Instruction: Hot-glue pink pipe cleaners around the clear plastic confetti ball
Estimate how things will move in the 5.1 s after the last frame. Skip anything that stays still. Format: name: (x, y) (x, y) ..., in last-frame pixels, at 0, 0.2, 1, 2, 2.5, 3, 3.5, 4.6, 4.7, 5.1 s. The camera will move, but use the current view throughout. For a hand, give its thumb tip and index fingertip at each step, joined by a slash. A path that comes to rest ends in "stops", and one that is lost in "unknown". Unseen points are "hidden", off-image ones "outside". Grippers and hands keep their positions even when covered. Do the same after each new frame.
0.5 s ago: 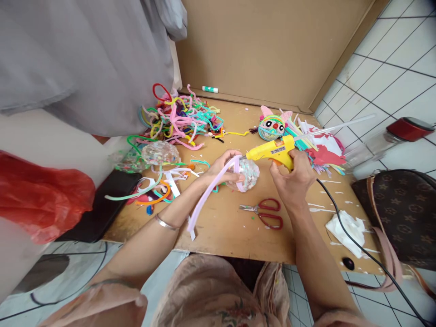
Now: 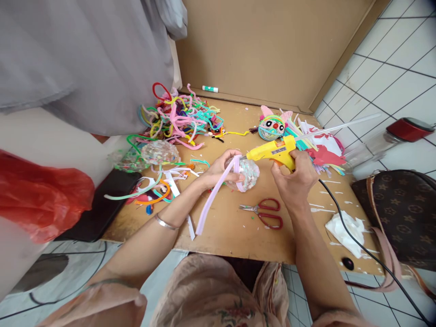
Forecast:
yellow hot glue gun: (274, 150) (275, 150) (276, 150) (276, 161) (276, 166) stops
pink pipe cleaner strip: (213, 193) (207, 190) (211, 193) (255, 213) (275, 207) (273, 210) (273, 211) (272, 216) stops
right hand: (279, 163)/(284, 155) (279, 163)/(284, 155) (277, 162)/(287, 155) (247, 178)/(247, 162) (257, 180)/(249, 172) (254, 179)/(244, 173) (251, 181)/(243, 175) (250, 182)/(241, 178) stops

